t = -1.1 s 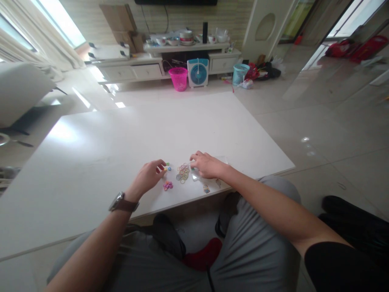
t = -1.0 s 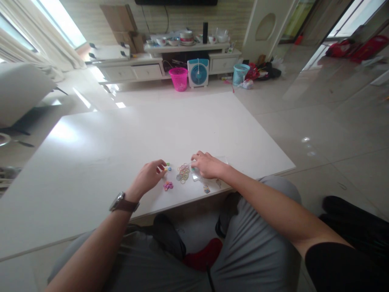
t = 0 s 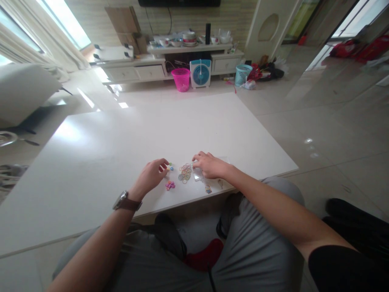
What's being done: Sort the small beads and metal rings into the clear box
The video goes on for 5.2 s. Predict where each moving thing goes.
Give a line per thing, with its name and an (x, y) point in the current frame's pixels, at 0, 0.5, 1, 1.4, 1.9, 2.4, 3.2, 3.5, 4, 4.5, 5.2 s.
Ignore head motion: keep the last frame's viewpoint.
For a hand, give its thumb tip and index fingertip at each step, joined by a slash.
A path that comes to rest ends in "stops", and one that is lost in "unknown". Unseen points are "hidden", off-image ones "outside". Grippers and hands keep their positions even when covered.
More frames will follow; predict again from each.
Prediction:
teal green bead: (194, 168) (193, 166) (194, 166) (194, 166) (194, 166) (194, 166) (194, 166) (194, 166) (192, 170) (196, 176) (196, 176)
orange-red bead: hidden hidden (176, 167) (182, 171) (197, 162) (197, 166) (197, 164) (197, 166) (195, 168) (197, 171) hidden
left hand: (168, 170)/(169, 167) (169, 170)/(170, 167) (177, 168)/(175, 162) (183, 172)/(181, 164) (182, 171)/(180, 163) (181, 170)/(181, 165) (181, 170)/(182, 166) (189, 184)/(195, 177) (197, 197)/(209, 185) (185, 177)/(188, 178) (184, 177)/(188, 178)
right hand: (203, 169)/(196, 171) (204, 167)/(196, 168) (199, 166)/(194, 166) (184, 173)/(183, 174) (196, 164)/(195, 165) (197, 166)/(197, 168) (196, 164)/(198, 164) (201, 165)/(201, 167) (200, 167)/(199, 167) (201, 169)/(199, 171) (203, 171)/(198, 176)

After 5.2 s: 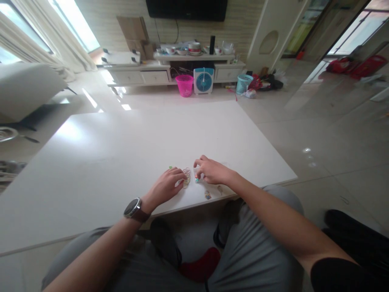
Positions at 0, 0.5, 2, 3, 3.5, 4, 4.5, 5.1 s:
blue bead: hidden hidden (171, 173) (191, 172) (200, 177) stops
left hand: (184, 182)/(188, 183) (183, 180)/(186, 182) (171, 176)/(174, 176) (186, 182)/(186, 176) stops
right hand: (204, 176)/(198, 181) (203, 177)/(198, 182) (199, 167)/(194, 169) (193, 174)/(190, 175) (202, 177)/(201, 177) (197, 176)/(202, 177) (203, 174)/(203, 176) (204, 177)/(197, 177)

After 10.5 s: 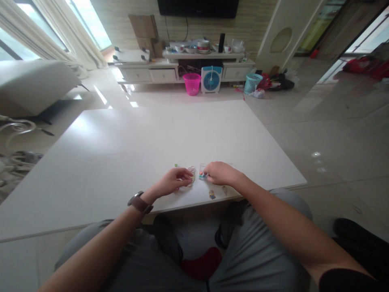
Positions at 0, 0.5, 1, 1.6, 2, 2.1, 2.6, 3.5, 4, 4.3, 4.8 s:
left hand: (194, 182)/(193, 178) (195, 181)/(194, 175) (194, 178)/(193, 171) (187, 172)/(185, 166) (187, 172)/(187, 167) (187, 172)/(187, 167) (182, 168)/(183, 166) (184, 169)/(184, 168) (184, 170)/(185, 169) stops
right hand: (210, 176)/(208, 178) (199, 179)/(196, 179) (194, 182)/(193, 183) (206, 173)/(207, 176) (204, 174)/(204, 176) (205, 174)/(204, 175) (211, 175)/(208, 177) (212, 175)/(207, 176) stops

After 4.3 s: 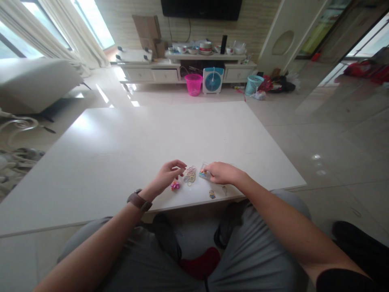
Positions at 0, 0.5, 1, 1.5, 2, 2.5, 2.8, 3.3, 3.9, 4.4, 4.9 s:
yellow bead: hidden hidden hidden hidden (204, 172) (205, 172) (203, 180) stops
blue bead: hidden hidden hidden hidden hidden hidden hidden (170, 177) (171, 175) (194, 177) (197, 178)
left hand: (185, 170)/(186, 169) (187, 170)/(187, 170) (188, 171)/(188, 170) (188, 170)/(187, 170) (183, 166)/(183, 166) (183, 167)/(184, 166) (182, 166)/(182, 166) (170, 165)/(171, 164) (173, 176)/(174, 176) (196, 178)/(194, 173) (197, 180)/(196, 173)
right hand: (212, 177)/(204, 174) (212, 176)/(206, 174) (212, 175)/(205, 173) (212, 176)/(203, 173) (212, 175)/(203, 172) (212, 175)/(203, 172) (213, 174)/(204, 172) (206, 178)/(204, 162) (209, 183)/(198, 169) (196, 178)/(194, 179) (201, 178)/(200, 179)

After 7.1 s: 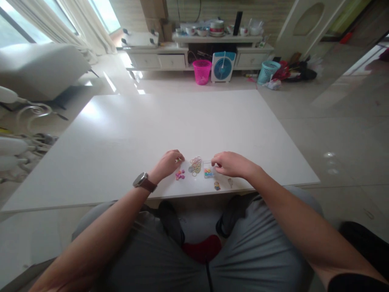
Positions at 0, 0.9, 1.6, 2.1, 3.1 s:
lime green bead: (182, 158) (209, 167) (211, 172) stops
left hand: (181, 162)/(186, 163) (199, 164)/(197, 160) (196, 164)/(196, 161) (194, 161)/(194, 160) (182, 165)/(184, 166)
right hand: (218, 168)/(215, 170) (211, 169)/(208, 169) (218, 171)/(212, 173) (216, 171)/(212, 173) (216, 175)/(208, 164)

